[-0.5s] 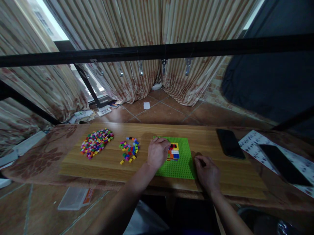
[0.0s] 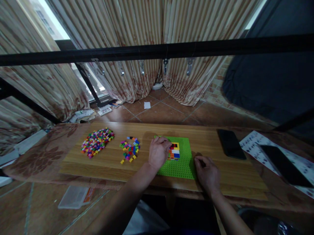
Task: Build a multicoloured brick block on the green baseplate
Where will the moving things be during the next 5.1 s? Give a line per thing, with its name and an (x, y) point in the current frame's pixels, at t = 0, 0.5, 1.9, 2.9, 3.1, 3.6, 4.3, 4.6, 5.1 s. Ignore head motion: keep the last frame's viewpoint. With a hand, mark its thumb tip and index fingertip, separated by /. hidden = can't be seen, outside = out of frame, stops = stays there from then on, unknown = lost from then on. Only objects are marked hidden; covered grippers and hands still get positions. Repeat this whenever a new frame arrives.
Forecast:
orange brick: (134, 139) (134, 139) (134, 139) (134, 139) (134, 139) (132, 140) (151, 140) (168, 145) (170, 144)
left hand: (170, 145)/(172, 147) (166, 151)/(172, 146) (168, 149)/(171, 147) (148, 145)/(156, 138) (132, 148)/(138, 143) (130, 142)/(134, 139) (149, 141)/(154, 141) (166, 144)/(171, 145) (168, 144)/(171, 145)
right hand: (196, 158)/(195, 159) (195, 159)/(195, 159) (194, 159)/(194, 160) (181, 139)/(180, 139) (195, 150)/(195, 149) (197, 158)/(197, 157) (196, 157)/(195, 157) stops

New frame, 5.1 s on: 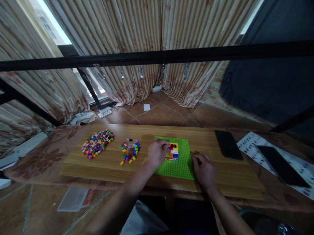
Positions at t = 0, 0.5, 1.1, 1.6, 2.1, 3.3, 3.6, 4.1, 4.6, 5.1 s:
pink-purple brick: hidden hidden hidden hidden hidden (125, 163) (139, 155) (158, 150) (166, 147) (166, 147)
left hand: (167, 145)/(170, 146) (168, 146)/(170, 147) (168, 147)/(165, 143) (168, 146)/(162, 139) (134, 157)/(135, 154) (127, 161)/(129, 158) (141, 157)/(140, 153) (160, 154)/(160, 148) (164, 149)/(169, 147) (167, 148)/(168, 152)

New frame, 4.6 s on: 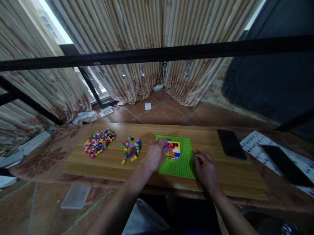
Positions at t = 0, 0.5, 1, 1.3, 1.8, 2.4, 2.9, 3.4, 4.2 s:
yellow brick: (123, 161) (123, 161) (123, 161) (123, 161) hidden hidden (123, 163) (147, 150) (169, 143)
left hand: (166, 148)/(170, 146) (169, 147)/(170, 151) (169, 149)/(169, 150) (167, 153)/(171, 148) (136, 157)/(138, 151) (126, 165)/(129, 157) (124, 164)/(127, 162) (148, 151)/(151, 148) (168, 144)/(170, 143)

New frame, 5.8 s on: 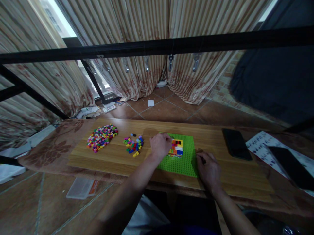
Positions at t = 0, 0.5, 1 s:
left hand: (169, 140)/(171, 141) (170, 139)/(170, 141) (163, 139)/(164, 138)

